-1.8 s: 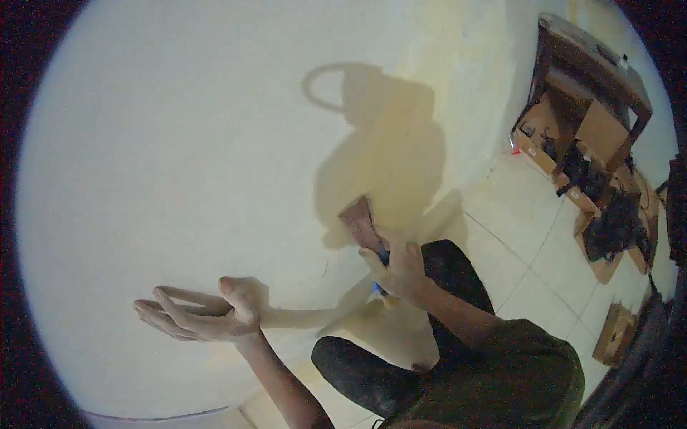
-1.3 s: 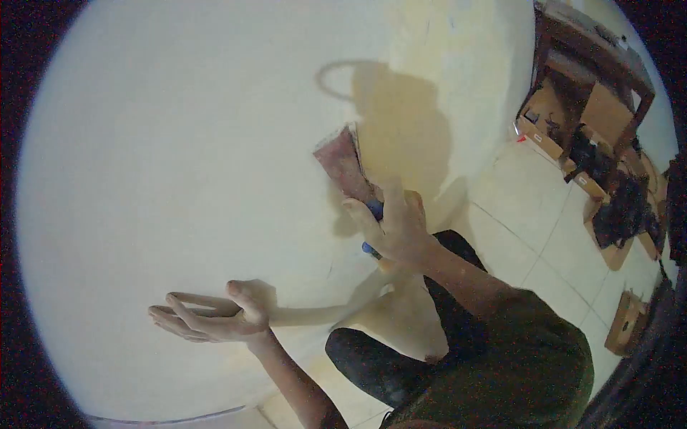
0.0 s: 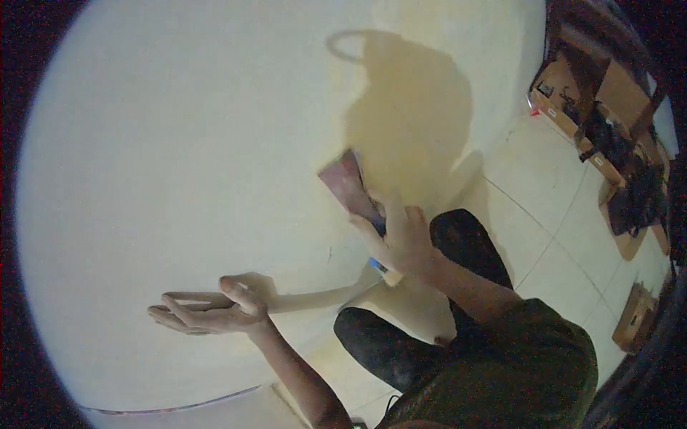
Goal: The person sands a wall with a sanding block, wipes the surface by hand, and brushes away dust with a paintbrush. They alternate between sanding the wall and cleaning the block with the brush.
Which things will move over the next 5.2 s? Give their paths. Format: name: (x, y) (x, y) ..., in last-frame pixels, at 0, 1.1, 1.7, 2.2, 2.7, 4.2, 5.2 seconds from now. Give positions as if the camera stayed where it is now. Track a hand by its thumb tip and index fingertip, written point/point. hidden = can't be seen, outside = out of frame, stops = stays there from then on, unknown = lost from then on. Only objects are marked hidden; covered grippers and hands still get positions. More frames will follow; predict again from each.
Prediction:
blue-handled sanding tool with reddish sandpaper, bunched with a paintbrush: (362, 207) (360, 217) (378, 220) (406, 242) (390, 217) (459, 329) (456, 324)
left hand: (219, 279)/(164, 296) (254, 302)/(198, 321) (279, 313)/(226, 335) (286, 302)/(237, 323) (280, 305)/(231, 327) (365, 242)/(271, 244) unknown
right hand: (351, 224)/(368, 190) (352, 243)/(374, 214) (379, 250)/(393, 224) (398, 249)/(411, 227) (389, 241)/(403, 218) (443, 322)/(441, 325) (438, 319)/(437, 317)

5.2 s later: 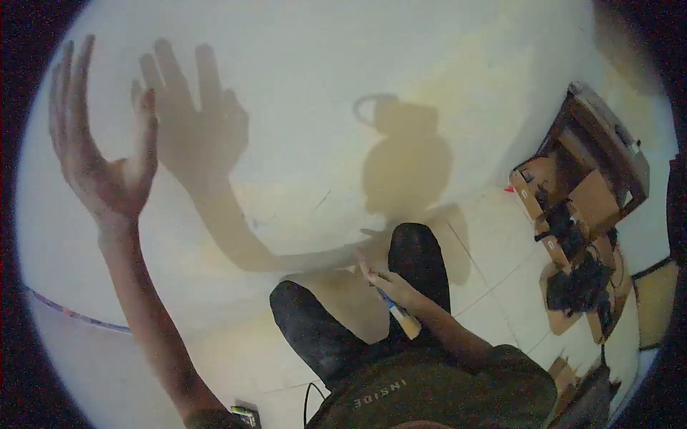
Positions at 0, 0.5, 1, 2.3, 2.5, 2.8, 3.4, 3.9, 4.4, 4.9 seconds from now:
blue-handled sanding tool with reddish sandpaper, bunched with a paintbrush: (384, 293) (365, 306) (372, 303) (363, 313) (351, 306) (363, 301) (386, 239) (394, 224) (426, 214) (450, 122)
left hand: (139, 83)/(99, 35) (167, 109)/(111, 97) (227, 186)/(174, 176) (213, 221)/(172, 201) (229, 243)/(209, 222) (230, 247)/(214, 226) (301, 188)/(272, 168) (277, 181)/(220, 179) (328, 170)/(286, 151) (333, 157)/(297, 139)
right hand: (370, 277)/(367, 282) (347, 291)/(348, 290) (354, 291)/(351, 278) (346, 294)/(346, 292) (336, 291)/(336, 286) (348, 287)/(348, 281) (385, 226)/(391, 224) (385, 225)/(404, 216) (424, 216)/(438, 206) (444, 127)/(454, 109)

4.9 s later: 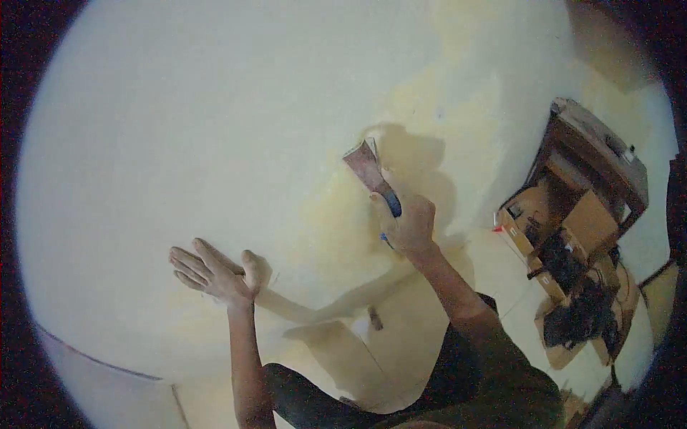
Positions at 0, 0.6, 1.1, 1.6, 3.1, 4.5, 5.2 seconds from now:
blue-handled sanding tool with reddish sandpaper, bunched with a paintbrush: (380, 188) (367, 173) (352, 173) (358, 198) (310, 208) (315, 240) (290, 251)
left hand: (243, 248)/(192, 239) (204, 161)/(126, 144) (209, 166)/(138, 144) (205, 174)/(134, 154) (202, 169)/(125, 153) (174, 183)/(102, 169) (165, 180)/(99, 165)
right hand: (373, 196)/(385, 170) (362, 185)/(367, 151) (350, 191)/(351, 151) (347, 208)/(354, 177) (311, 226)/(315, 196) (301, 245)/(311, 214) (280, 256)/(287, 229)

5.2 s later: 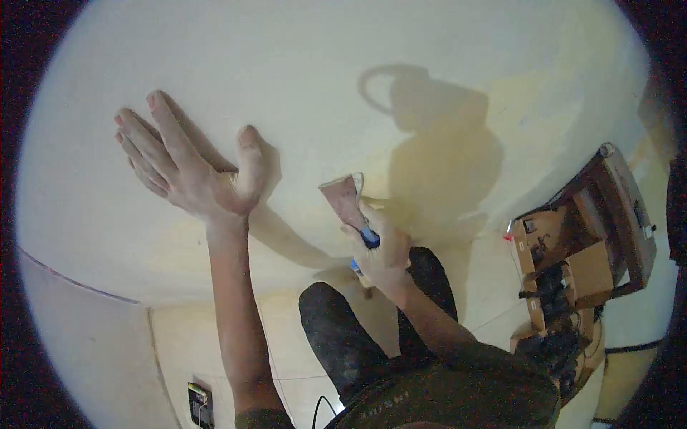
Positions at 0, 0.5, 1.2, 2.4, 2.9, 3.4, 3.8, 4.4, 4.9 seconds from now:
blue-handled sanding tool with reddish sandpaper, bunched with a paintbrush: (357, 221) (330, 219) (336, 225) (356, 205) (352, 213) (370, 196) (412, 152) (391, 182) (391, 167)
left hand: (251, 123)/(156, 90) (230, 155)/(143, 130) (204, 152)/(125, 124) (200, 133)/(125, 102) (194, 130)/(120, 105) (183, 152)/(114, 124) (224, 151)/(146, 121) (208, 153)/(141, 130) (260, 191)/(201, 170)
right hand: (345, 223)/(360, 197) (319, 234)/(333, 206) (321, 237)/(339, 204) (341, 220)/(357, 190) (344, 215)/(363, 183) (351, 209)/(375, 173) (389, 163)/(416, 134) (374, 193)/(394, 164) (374, 178)/(393, 156)

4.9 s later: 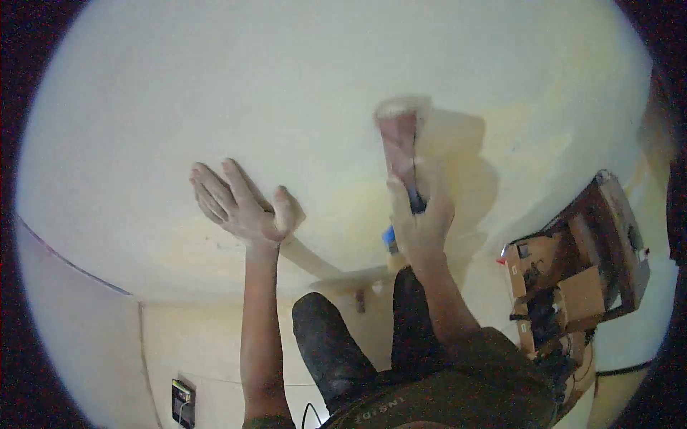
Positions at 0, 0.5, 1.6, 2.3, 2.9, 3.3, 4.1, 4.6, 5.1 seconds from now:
blue-handled sanding tool with reddish sandpaper, bunched with a paintbrush: (405, 175) (371, 211) (358, 228) (345, 229) (350, 238) (351, 209) (363, 201) (367, 208) (371, 183)
left hand: (277, 185)/(223, 156) (303, 218)/(234, 181) (303, 226)/(243, 189) (302, 230)/(241, 193) (299, 234)/(235, 201) unknown
right hand: (388, 183)/(407, 164) (359, 208)/(377, 200) (343, 231)/(361, 207) (333, 238)/(349, 209) (336, 242)/(352, 215) (339, 220)/(359, 186) (351, 211)/(368, 181) (357, 215)/(377, 187) (356, 190)/(379, 159)

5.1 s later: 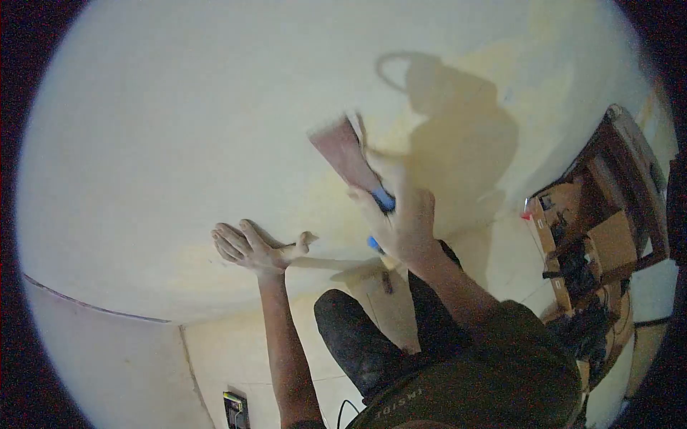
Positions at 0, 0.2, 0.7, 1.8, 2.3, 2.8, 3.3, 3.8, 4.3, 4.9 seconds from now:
blue-handled sanding tool with reddish sandpaper, bunched with a paintbrush: (365, 182) (360, 187) (346, 201) (359, 227) (356, 203) (389, 227) (365, 213) (398, 218) (386, 190) (385, 175)
left hand: (309, 233)/(238, 218) (309, 237)/(240, 222) (299, 242)/(230, 233) (314, 242)/(250, 226) (331, 241)/(270, 232) (329, 246)/(268, 242) (330, 253)/(272, 249) (331, 247)/(271, 246) unknown
right hand: (350, 194)/(367, 155) (344, 204)/(360, 161) (331, 215)/(348, 178) (343, 234)/(354, 201) (356, 218)/(367, 181) (372, 233)/(380, 199) (364, 230)/(369, 194) (384, 221)/(397, 192) (375, 202)/(389, 161) (390, 203)/(399, 162)

